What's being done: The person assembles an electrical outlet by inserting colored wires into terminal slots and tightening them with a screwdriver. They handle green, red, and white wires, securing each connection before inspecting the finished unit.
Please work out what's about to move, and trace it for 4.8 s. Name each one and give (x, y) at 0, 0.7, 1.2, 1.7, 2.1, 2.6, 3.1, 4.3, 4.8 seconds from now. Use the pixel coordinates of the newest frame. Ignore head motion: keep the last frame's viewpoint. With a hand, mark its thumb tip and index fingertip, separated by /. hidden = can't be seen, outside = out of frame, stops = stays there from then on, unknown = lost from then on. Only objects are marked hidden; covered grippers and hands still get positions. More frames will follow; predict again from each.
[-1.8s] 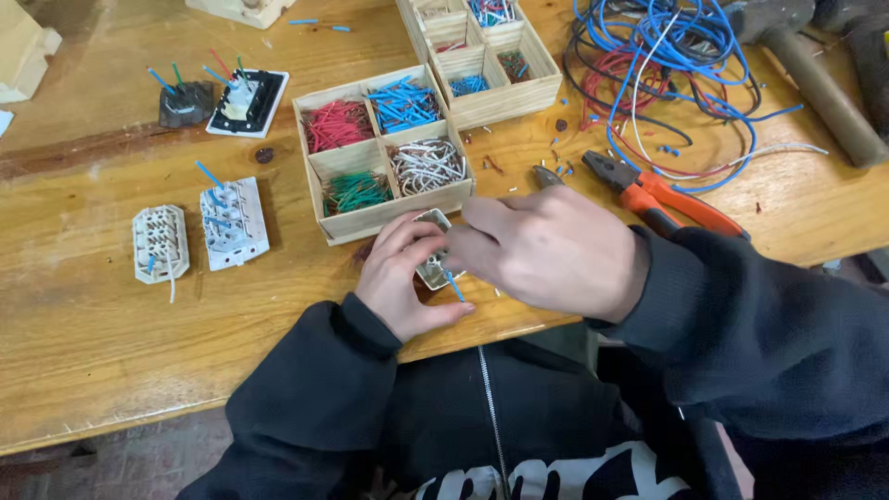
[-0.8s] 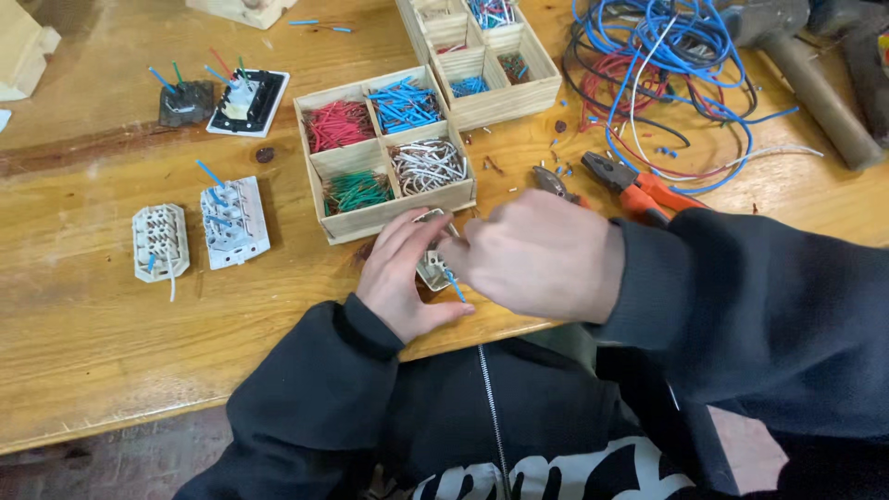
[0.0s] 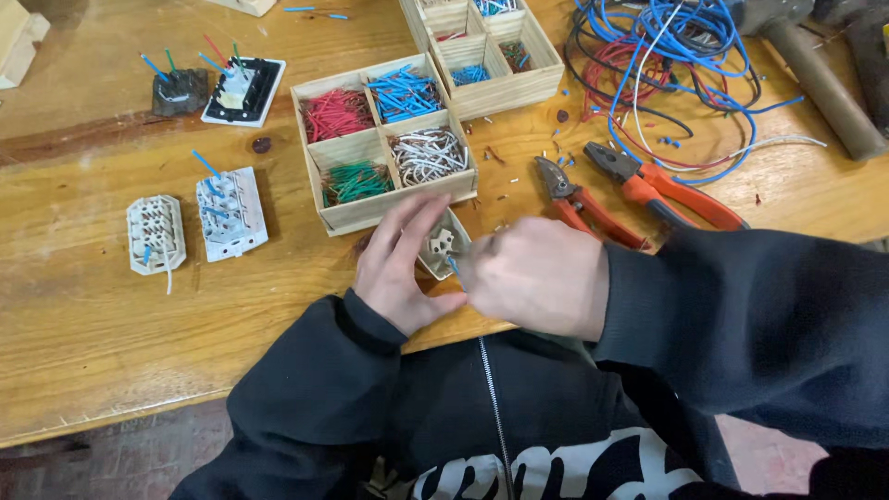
white electrical outlet housing: (443, 246) (445, 247) (431, 261) (426, 263) stops
orange-handled screwdriver: (463, 254) (468, 255) (487, 273) (502, 277) (487, 270) (504, 258) (494, 268) (499, 263) (485, 265)
left hand: (465, 301)/(445, 200) (485, 295)/(446, 200) (461, 306)/(433, 209) (453, 305)/(430, 234) (454, 302)/(429, 237) (454, 299)/(427, 232) stops
right hand: (495, 268)/(500, 286) (509, 270)/(510, 278) (513, 281)/(504, 276) (499, 308)/(481, 266) (493, 277)/(487, 261) (493, 270)/(509, 256) (497, 283)/(491, 281) (490, 278)/(495, 272) (491, 283)/(476, 278)

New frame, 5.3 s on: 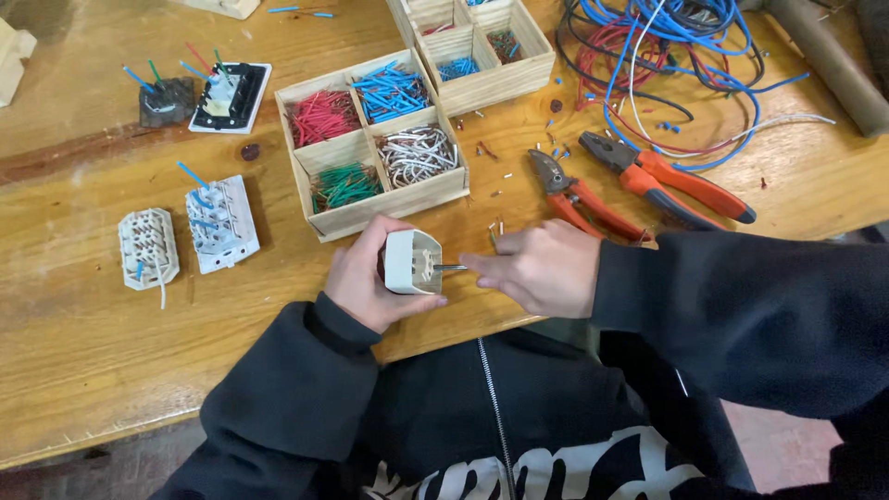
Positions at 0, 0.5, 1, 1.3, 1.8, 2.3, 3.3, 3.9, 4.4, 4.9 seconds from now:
white electrical outlet housing: (413, 262) (413, 250) (435, 264) (436, 253) (437, 252) (446, 254) (439, 247) stops
orange-handled screwdriver: (463, 267) (536, 192) (517, 178) (527, 198) stops
short green wire: hidden (541, 249) (541, 249) (536, 255) (527, 266) (517, 278) hidden (461, 298) (466, 289) (459, 286)
left hand: (447, 299)/(417, 233) (441, 283)/(409, 210) (450, 309)/(421, 209) (447, 298)/(418, 211) (436, 287)/(421, 211) (449, 282)/(437, 245) (444, 293)/(442, 297) (462, 315)/(461, 320) (452, 301)/(450, 305) (447, 290)/(437, 287)
right hand: (480, 284)/(464, 264) (543, 205)/(547, 198) (528, 208)/(534, 208) (537, 240)/(547, 241) (544, 250)/(558, 248) (518, 287)/(529, 284) (463, 278)/(451, 288) (461, 283)/(455, 281) (480, 271)/(475, 279) (477, 272)/(475, 280)

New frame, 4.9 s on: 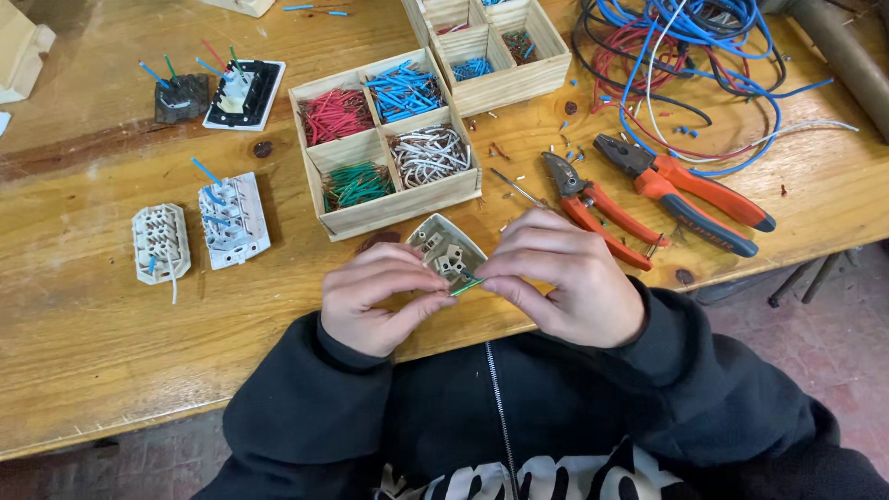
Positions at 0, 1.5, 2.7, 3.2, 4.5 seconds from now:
left hand: (454, 292)/(443, 288) (463, 296)/(438, 216) (465, 294)/(440, 219) (458, 294)/(436, 218) (468, 302)/(442, 219)
right hand: (484, 274)/(482, 282) (480, 274)/(478, 277) (476, 269)/(479, 279) (467, 275)/(475, 290) (487, 297)/(487, 296)

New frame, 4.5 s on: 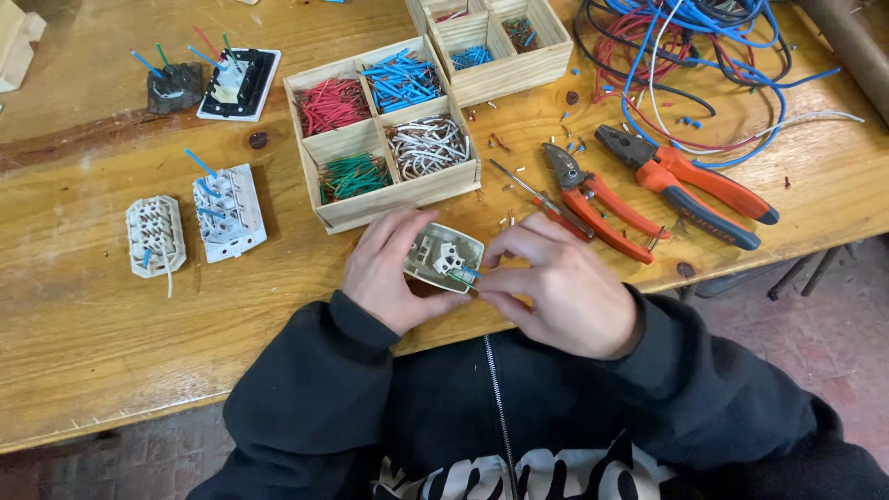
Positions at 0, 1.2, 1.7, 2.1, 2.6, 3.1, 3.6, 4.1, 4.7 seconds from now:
orange-handled screwdriver: (542, 201) (542, 201) (553, 191) (498, 264) (486, 278) (436, 287) (427, 240) (414, 225) (421, 227)
left hand: (467, 297)/(440, 212) (477, 311)/(445, 204) (471, 311)/(435, 196) (475, 316)/(440, 206) (477, 316)/(441, 205) (473, 314)/(440, 208) (476, 312)/(433, 208) (473, 306)/(431, 204) (474, 303)/(432, 204)
right hand: (486, 291)/(486, 291) (489, 273)/(478, 268) (573, 201)/(559, 185) (527, 276)/(499, 271) (507, 295)/(484, 284) (474, 311)/(478, 299) (437, 245)/(437, 201) (416, 231)/(439, 206) (450, 213)/(455, 208)

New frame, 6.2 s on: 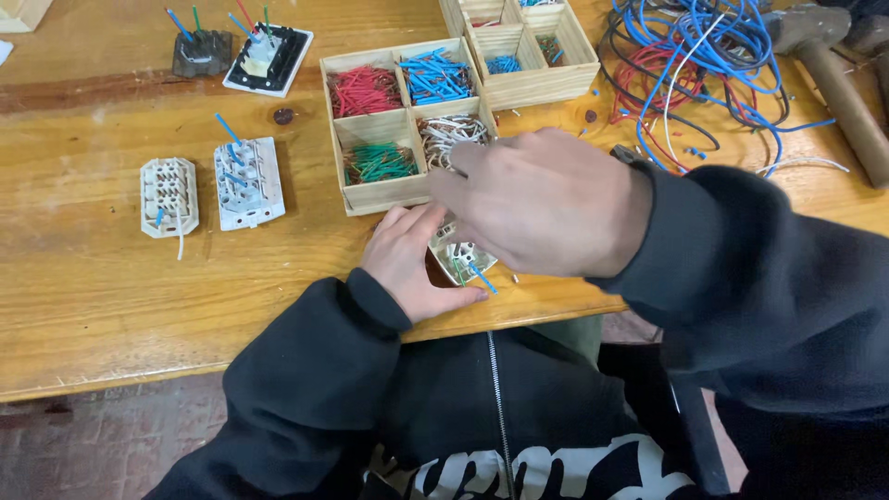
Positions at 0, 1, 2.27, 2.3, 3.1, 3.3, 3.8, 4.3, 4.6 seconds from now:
orange-handled screwdriver: hidden hidden (470, 243) (470, 245) hidden hidden hidden hidden (490, 233)
left hand: (483, 297)/(447, 210) (486, 297)/(455, 226) (484, 300)/(455, 204) (483, 300)/(454, 204) (486, 300)/(455, 230) (488, 302)/(461, 218) (485, 298)/(466, 235) (488, 300)/(464, 217) (487, 299)/(461, 200)
right hand: (461, 227)/(457, 194) (443, 222)/(467, 219) (486, 226)/(491, 226) (480, 230)/(488, 224) (465, 232)/(488, 232) (498, 232)/(499, 245) (469, 234)/(483, 246) (480, 225)/(496, 228) (497, 233)/(503, 238)

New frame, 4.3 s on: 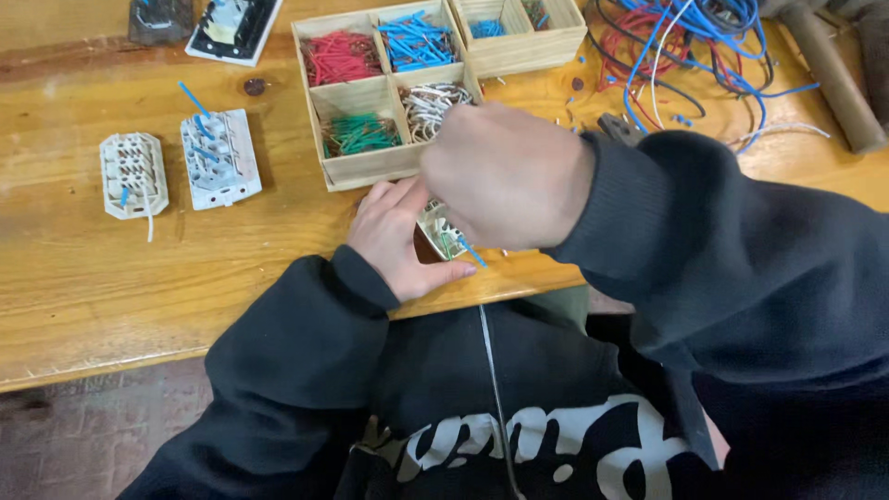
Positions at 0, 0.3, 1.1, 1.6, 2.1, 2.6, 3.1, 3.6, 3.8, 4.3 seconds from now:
orange-handled screwdriver: hidden (473, 195) (555, 174) (570, 172) stops
short green wire: (446, 243) (446, 243) (447, 250) (451, 250) (438, 247) (439, 255) (446, 256) stops
left hand: (472, 272)/(446, 188) (472, 271)/(442, 171) (464, 280)/(462, 175) (479, 291)/(470, 179) (460, 259)/(466, 182) (458, 272)/(465, 183) (459, 275)/(480, 189) (452, 276)/(481, 192) stops
right hand: (463, 194)/(479, 197) (480, 201)/(486, 207) (542, 196)/(554, 184) (559, 238)/(557, 234) (549, 214)/(552, 212) (527, 239)/(514, 248) (511, 245)/(506, 245) (509, 245)/(502, 245) (508, 242)/(500, 246) (498, 245)/(497, 252)

